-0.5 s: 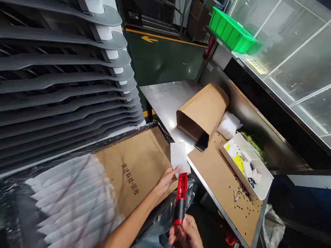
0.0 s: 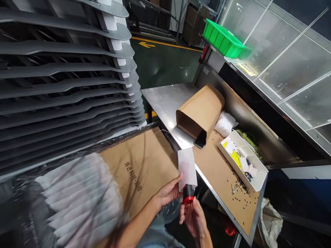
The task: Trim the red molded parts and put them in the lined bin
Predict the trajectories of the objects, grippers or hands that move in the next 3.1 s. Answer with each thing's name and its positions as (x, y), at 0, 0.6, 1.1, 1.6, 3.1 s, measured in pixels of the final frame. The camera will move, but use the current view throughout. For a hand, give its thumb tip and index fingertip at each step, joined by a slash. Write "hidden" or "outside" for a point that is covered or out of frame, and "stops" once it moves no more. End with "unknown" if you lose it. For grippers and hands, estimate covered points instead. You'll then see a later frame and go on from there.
red molded part with black grip: (188, 187) (187, 187) (186, 193) (176, 196) hidden
white foam sleeve: (187, 169) (185, 178) (186, 185) (174, 195) outside
left hand: (184, 174)/(188, 181) (185, 182)/(184, 186) (184, 184)/(187, 191) (173, 196)/(174, 198) (115, 227)/(112, 223)
right hand: (194, 198)/(182, 202) (198, 192)/(189, 199) (195, 191)/(189, 193) (195, 198)/(195, 185) (177, 226)/(174, 224)

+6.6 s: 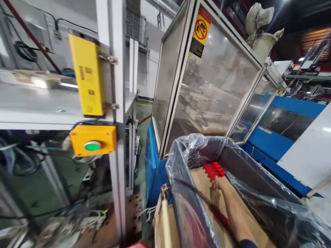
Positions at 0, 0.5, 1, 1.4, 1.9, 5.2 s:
all-red molded part: hidden hidden (220, 173) (189, 211) (162, 239) (25, 88)

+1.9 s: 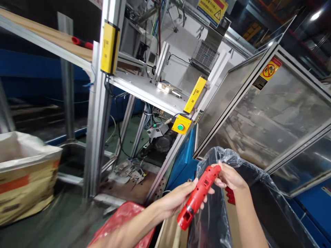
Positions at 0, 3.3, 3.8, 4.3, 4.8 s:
all-red molded part: (199, 196) (162, 90) (162, 90) (162, 90) hidden
red molded part with black grip: (84, 43) (76, 42) (37, 48) outside hidden
left hand: (202, 178)/(210, 193) (71, 34)/(71, 34) unknown

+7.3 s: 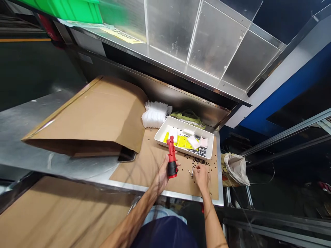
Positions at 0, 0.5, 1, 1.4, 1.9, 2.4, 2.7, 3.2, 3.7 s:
red molded part with black grip: (172, 158) (189, 169) (210, 186) (210, 188) (212, 189) (213, 193) (214, 192) (217, 191) (217, 191)
metal nail clipper: (191, 172) (212, 176) (218, 213) (216, 217) (216, 218) (228, 225) (220, 220) (221, 219) (224, 220)
left hand: (174, 154)/(176, 151) (187, 163)/(194, 157) (207, 180)/(213, 168) (210, 181)/(215, 169) (212, 184)/(215, 170) (211, 183)/(218, 172) (212, 184)/(218, 173) (215, 183)/(220, 173) (213, 182)/(220, 174)
right hand: (195, 169)/(195, 169) (210, 178)/(214, 171) (220, 225)/(229, 216) (217, 228)/(225, 222) (218, 228)/(227, 223) (231, 238)/(240, 238) (228, 230)/(232, 226) (227, 228)/(231, 227) (229, 231)/(234, 228)

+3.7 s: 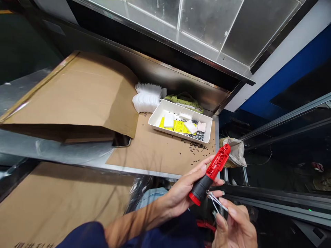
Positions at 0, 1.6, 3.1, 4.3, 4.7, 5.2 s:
red molded part with black grip: (210, 174) (212, 178) (206, 176) (145, 160) (157, 154) (184, 155)
metal nail clipper: (216, 202) hidden (226, 209) (191, 149) (191, 149) hidden
white sponge block: (191, 127) (191, 127) (191, 127) (191, 127) (192, 120) (187, 153)
left hand: (206, 166)/(214, 157) (210, 169)/(217, 160) (202, 167)/(210, 158) (145, 158)/(148, 153) (154, 147)/(164, 148) (177, 146)/(191, 156)

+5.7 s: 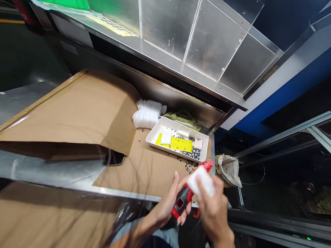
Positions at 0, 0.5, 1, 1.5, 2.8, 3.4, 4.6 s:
red molded part with black grip: (191, 189) (195, 188) (196, 187) hidden (197, 187) (195, 191) (199, 193)
white sponge block: (201, 182) (218, 174) (218, 174) (217, 180) (230, 174) (225, 181) (227, 177)
left hand: (178, 170)/(197, 177) (182, 187)/(199, 193) (183, 185)/(199, 189) unknown
right hand: (205, 190)/(201, 174) (212, 191)/(206, 179) (211, 191)/(205, 178) (215, 192)/(208, 180) (226, 184)/(223, 170) (223, 192)/(217, 179) (225, 186)/(225, 170)

